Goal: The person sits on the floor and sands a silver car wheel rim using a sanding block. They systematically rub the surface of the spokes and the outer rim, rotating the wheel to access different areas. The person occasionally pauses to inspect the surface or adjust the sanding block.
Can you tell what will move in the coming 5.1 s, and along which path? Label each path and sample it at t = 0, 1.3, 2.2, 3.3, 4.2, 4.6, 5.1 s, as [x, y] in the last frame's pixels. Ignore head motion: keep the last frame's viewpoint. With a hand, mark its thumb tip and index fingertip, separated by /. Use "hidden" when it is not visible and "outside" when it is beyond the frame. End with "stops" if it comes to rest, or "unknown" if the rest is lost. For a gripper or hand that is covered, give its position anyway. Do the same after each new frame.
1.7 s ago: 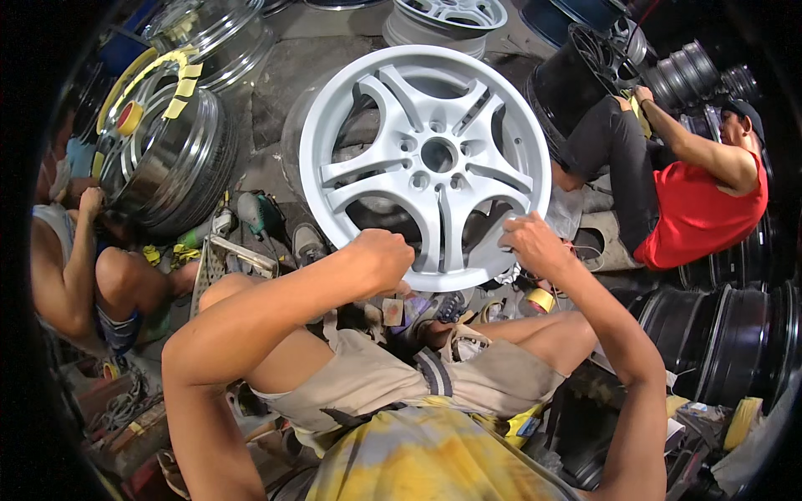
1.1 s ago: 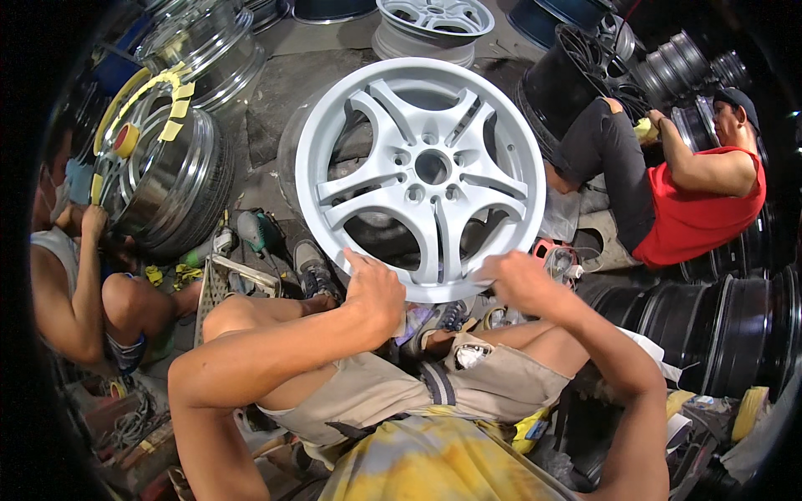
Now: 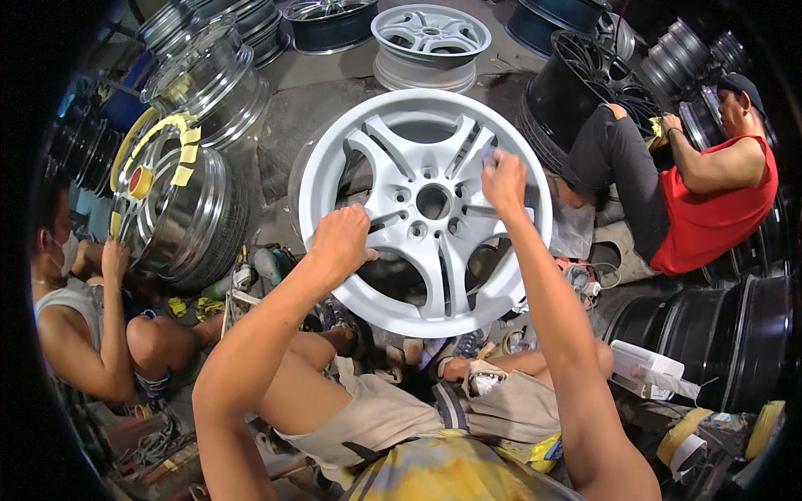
silver five-spoke wheel rim: [429, 208] [411, 212] [395, 212] [389, 219] [383, 223] stops
purple sanding pad: [490, 155] [455, 138] [395, 110] [366, 143] [376, 190] [379, 168] [380, 218]
left hand: [371, 257]/[354, 227] [356, 256]/[347, 236] [370, 257]/[355, 242] [403, 348]/[398, 342] [412, 358]/[402, 358] [410, 364]/[403, 361] [393, 350]/[391, 349]
right hand: [493, 163]/[488, 155] [462, 137]/[463, 138] [391, 113]/[411, 123] [393, 149]/[378, 148] [376, 196]/[387, 191] [380, 175]/[378, 170] [374, 200]/[391, 209]

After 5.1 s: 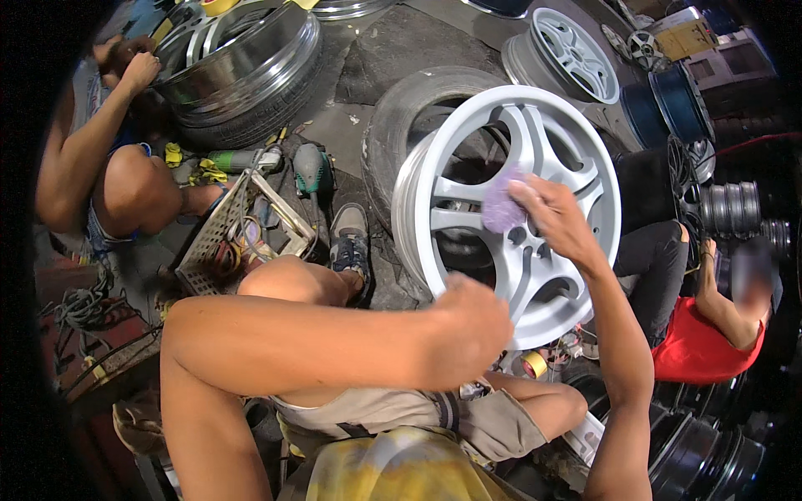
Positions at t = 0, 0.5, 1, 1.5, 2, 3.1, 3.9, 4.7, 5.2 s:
silver five-spoke wheel rim: [520, 219] [530, 220] [533, 223] [527, 224] [527, 226] [511, 225] [530, 228] [530, 219] [537, 224]
purple sanding pad: [503, 203] [552, 273] [486, 224] [443, 213] [503, 299] [494, 295] [491, 318] [522, 274] [520, 339]
left hand: [461, 343]/[458, 341] [496, 218]/[476, 201] [509, 150]/[499, 129] [464, 111]/[451, 104] [478, 121]/[462, 115] [468, 132]/[455, 124] [483, 147]/[472, 138] [448, 222]/[456, 189] [524, 262]/[546, 218]
right hand: [516, 186]/[513, 200] [571, 257]/[556, 274] [481, 237]/[498, 227] [451, 230]/[472, 219] [497, 274]/[522, 284] [500, 268]/[521, 284] [485, 308]/[511, 312] [519, 267]/[535, 270] [521, 331]/[536, 321]

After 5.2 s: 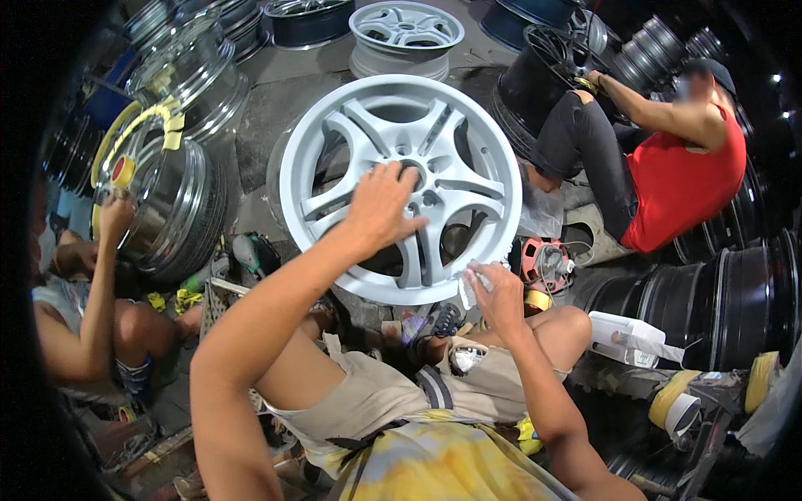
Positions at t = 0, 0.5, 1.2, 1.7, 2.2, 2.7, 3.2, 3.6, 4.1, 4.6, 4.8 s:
purple sanding pad: [469, 287] [464, 262] [430, 246] [430, 246] [495, 227] [452, 275] [486, 236] [472, 249] [452, 294] [433, 349] [424, 336]
left hand: [418, 222]/[409, 175] [469, 186]/[468, 150] [404, 160]/[396, 155] [386, 160]/[376, 160] [378, 164]/[369, 162] [360, 172]/[351, 172] [371, 307]/[350, 287] [396, 325]/[388, 307] [362, 263]/[339, 249] [344, 229]/[330, 203] [366, 213]/[343, 192]
right hand: [463, 280]/[473, 263] [471, 249]/[466, 260] [434, 238]/[430, 251] [433, 239]/[437, 252] [502, 212]/[492, 215] [461, 257]/[454, 271] [485, 249]/[493, 250] [470, 259]/[468, 261] [462, 307]/[452, 292] [435, 347]/[436, 341] [426, 336]/[430, 336]

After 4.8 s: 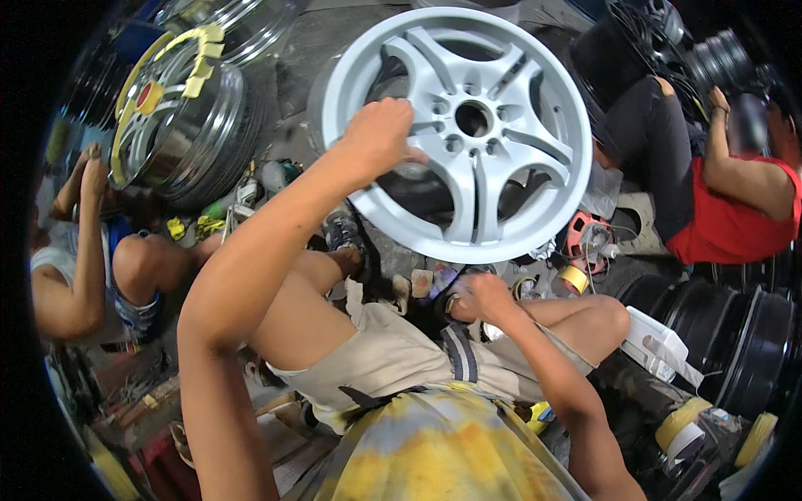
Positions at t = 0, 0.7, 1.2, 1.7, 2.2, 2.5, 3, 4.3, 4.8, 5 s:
purple sanding pad: [456, 293] [576, 256] [598, 254] [580, 166] [535, 70] [527, 73] [539, 143] [472, 71] [458, 88] [406, 48]
left hand: [419, 151]/[397, 125] [443, 153]/[433, 114] [472, 226]/[477, 161] [490, 206]/[490, 180] [384, 38]/[361, 46] [386, 33]/[366, 48] [382, 31]/[368, 47] [381, 28]/[369, 58] [385, 27]/[379, 60] [384, 27]/[379, 58]
right hand: [459, 293]/[462, 294] [575, 255]/[577, 251] [599, 246]/[603, 251] [580, 178]/[584, 156] [528, 82]/[530, 70] [519, 83]/[523, 71] [537, 160]/[534, 140] [468, 81]/[462, 65] [450, 96]/[444, 81] [411, 65]/[402, 49]

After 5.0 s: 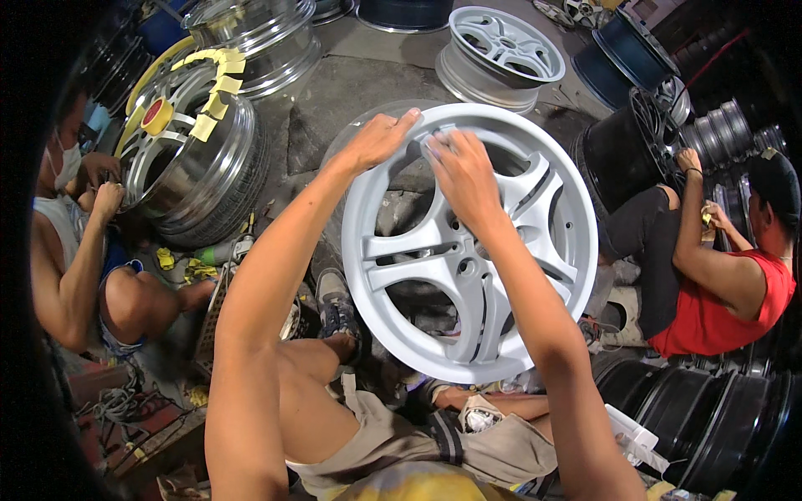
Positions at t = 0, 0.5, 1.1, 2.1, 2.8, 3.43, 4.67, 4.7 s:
purple sanding pad: [436, 144] [380, 253] [456, 275] [487, 305] [506, 221] [472, 253] [520, 285] [520, 288]
right hand: [437, 164]/[432, 144] [390, 282]/[376, 259] [460, 268]/[455, 247] [492, 307]/[484, 288] [508, 248]/[504, 222] [480, 274]/[471, 256] [533, 297]/[524, 288] [534, 300]/[525, 291]

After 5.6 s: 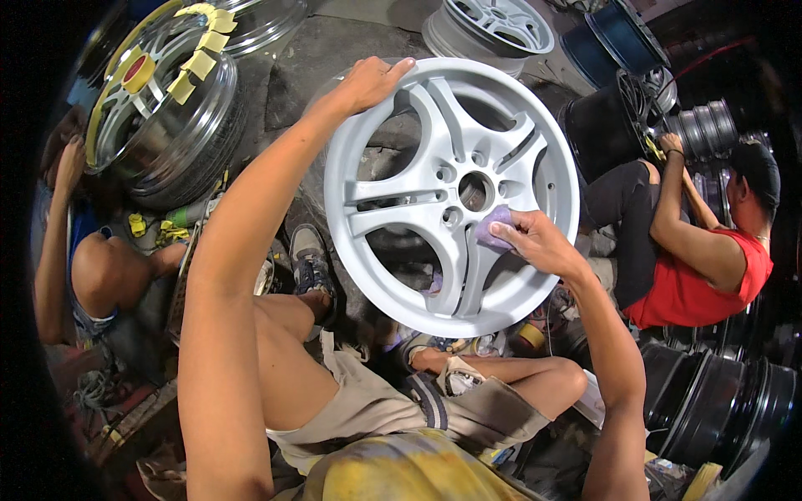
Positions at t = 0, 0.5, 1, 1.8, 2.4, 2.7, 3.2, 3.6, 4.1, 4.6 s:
purple sanding pad: [494, 228] [455, 221] [454, 222] [461, 223] [470, 189] [454, 143] [463, 158] [534, 145] [489, 157] [499, 156]
right hand: [491, 221]/[489, 220] [455, 230]/[464, 230] [456, 224]/[462, 227] [461, 229]/[468, 231] [458, 204]/[465, 226] [453, 147]/[448, 170] [454, 156]/[456, 172] [517, 149]/[510, 164] [494, 144]/[488, 162] [507, 168]/[498, 153]

